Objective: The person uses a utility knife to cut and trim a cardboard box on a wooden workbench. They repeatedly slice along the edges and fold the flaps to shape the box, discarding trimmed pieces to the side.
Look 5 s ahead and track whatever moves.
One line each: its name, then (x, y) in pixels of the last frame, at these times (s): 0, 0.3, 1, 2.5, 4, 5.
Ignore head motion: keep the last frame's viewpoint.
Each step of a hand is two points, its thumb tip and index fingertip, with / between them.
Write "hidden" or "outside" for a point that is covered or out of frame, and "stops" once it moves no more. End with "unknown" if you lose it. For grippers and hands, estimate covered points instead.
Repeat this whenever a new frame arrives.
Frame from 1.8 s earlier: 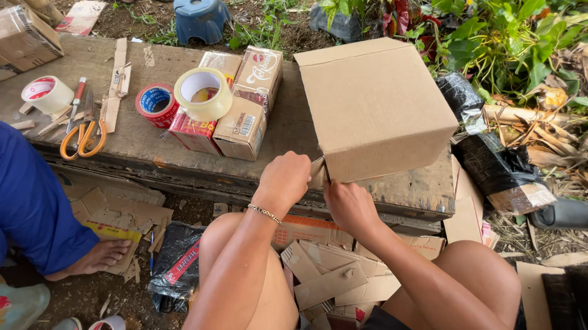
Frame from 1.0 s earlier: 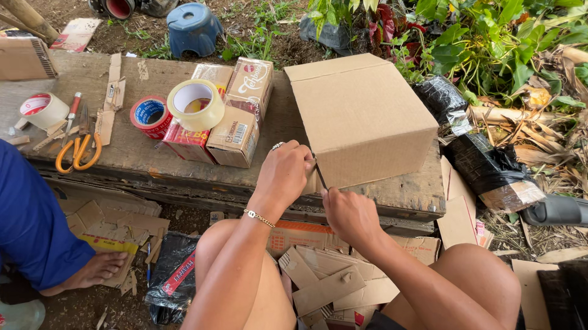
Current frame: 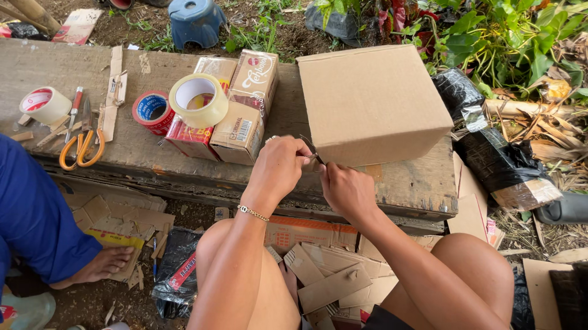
large folded brown cardboard sheet: (372, 105) (373, 104) (373, 105) (372, 111) (376, 112) (378, 117)
dark flat knife blade: (314, 153) (318, 164) (321, 163) (322, 165) (320, 166) (321, 179)
left hand: (307, 158)/(307, 155) (306, 157)/(307, 157) (304, 152)/(309, 154) (318, 155)/(321, 148) (320, 152)/(324, 145) (317, 150)/(324, 142)
right hand: (322, 167)/(332, 180) (318, 177)/(329, 185) (322, 177)/(332, 184) (319, 170)/(331, 183) (318, 172)/(328, 183) (324, 196)/(337, 210)

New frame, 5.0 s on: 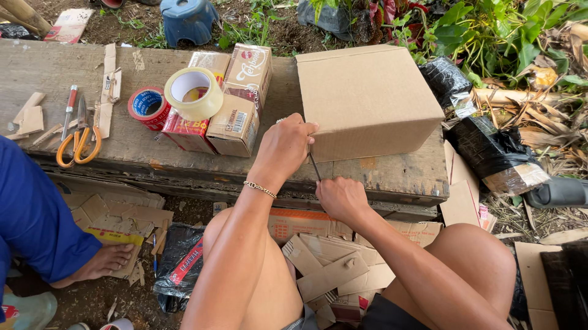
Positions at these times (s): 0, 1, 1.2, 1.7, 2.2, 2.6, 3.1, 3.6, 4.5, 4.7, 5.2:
dark flat knife blade: (314, 168) (311, 161) (313, 165) (314, 160) (312, 165) (314, 169) (308, 160) (315, 175) (449, 80) (456, 81) (458, 87)
small cardboard strip: hidden hidden hidden hidden hidden hidden hidden hidden (303, 166) (302, 170) (337, 248)
left hand: (308, 137)/(315, 130) (311, 138)/(315, 129) (310, 137)/(314, 131) (312, 137)/(315, 130) (311, 137)/(315, 128) (310, 135)/(314, 129) (311, 141)/(311, 129) (312, 139)/(311, 134) (308, 147)/(314, 118) (306, 149)/(313, 117) (337, 212)/(341, 190)
right hand: (318, 184)/(331, 197) (312, 169)/(323, 184) (314, 177)/(326, 193) (317, 168)/(329, 183) (313, 173)/(325, 188) (318, 179)/(331, 196) (308, 165)/(321, 181) (320, 192)/(334, 201) (437, 89)/(407, 95) (441, 90)/(412, 97) (441, 96)/(412, 105)

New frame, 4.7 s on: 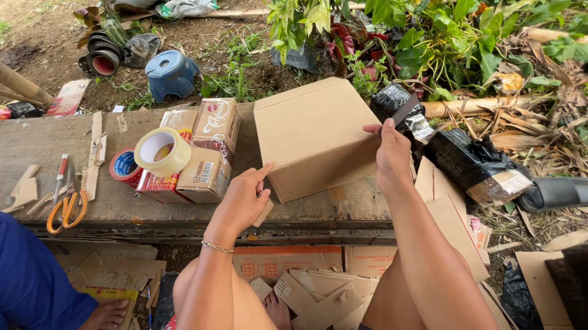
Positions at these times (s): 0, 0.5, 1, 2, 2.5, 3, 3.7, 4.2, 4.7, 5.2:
large folded brown cardboard sheet: (317, 138) (317, 143) (327, 148) (352, 151) (343, 156) (327, 130) (322, 140) (368, 154) (385, 159) (418, 156)
dark flat knife blade: (403, 110) (407, 115) (427, 124) outside (538, 148) (456, 155) (470, 145) outside outside (530, 173)
small cardboard strip: (263, 214) (305, 290) hidden hidden hidden hidden hidden hidden hidden hidden
left hand: (268, 192)/(271, 161) (302, 252)/(306, 228) (259, 155)/(271, 160) (255, 142)/(244, 125) (253, 143)/(254, 131) (221, 149)/(221, 131) (210, 138)/(203, 128) (206, 145)/(207, 147) (219, 145)/(222, 148) (272, 179)/(271, 173)
right hand: (391, 120)/(367, 129) (392, 126)/(368, 136) (415, 142)/(390, 158) (574, 175)/(538, 196) (515, 167)/(491, 186) (452, 173)/(436, 187) (463, 163)/(447, 181) (563, 170)/(529, 182) outside/(550, 187) outside

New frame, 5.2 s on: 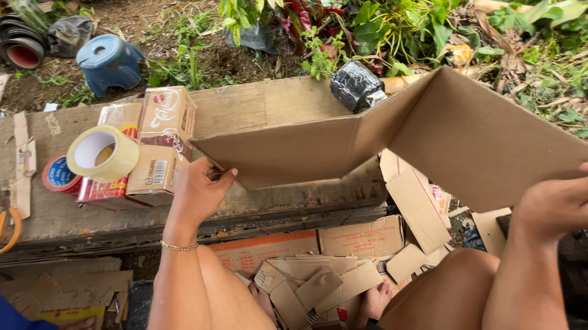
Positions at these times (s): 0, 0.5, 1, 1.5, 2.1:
large folded brown cardboard sheet: (381, 133) (376, 127) (365, 134) (356, 128) (360, 129)
dark flat knife blade: (485, 142) (407, 149) (316, 158) (313, 146) (314, 146)
left hand: (234, 170)/(233, 163) (242, 174)/(235, 176) (235, 183)/(245, 177) (208, 168)/(199, 160) (262, 172)/(263, 169)
right hand: outside/(575, 173) (543, 164)/(517, 146) (303, 147)/(293, 132) (299, 141)/(289, 125) (294, 141)/(286, 123)

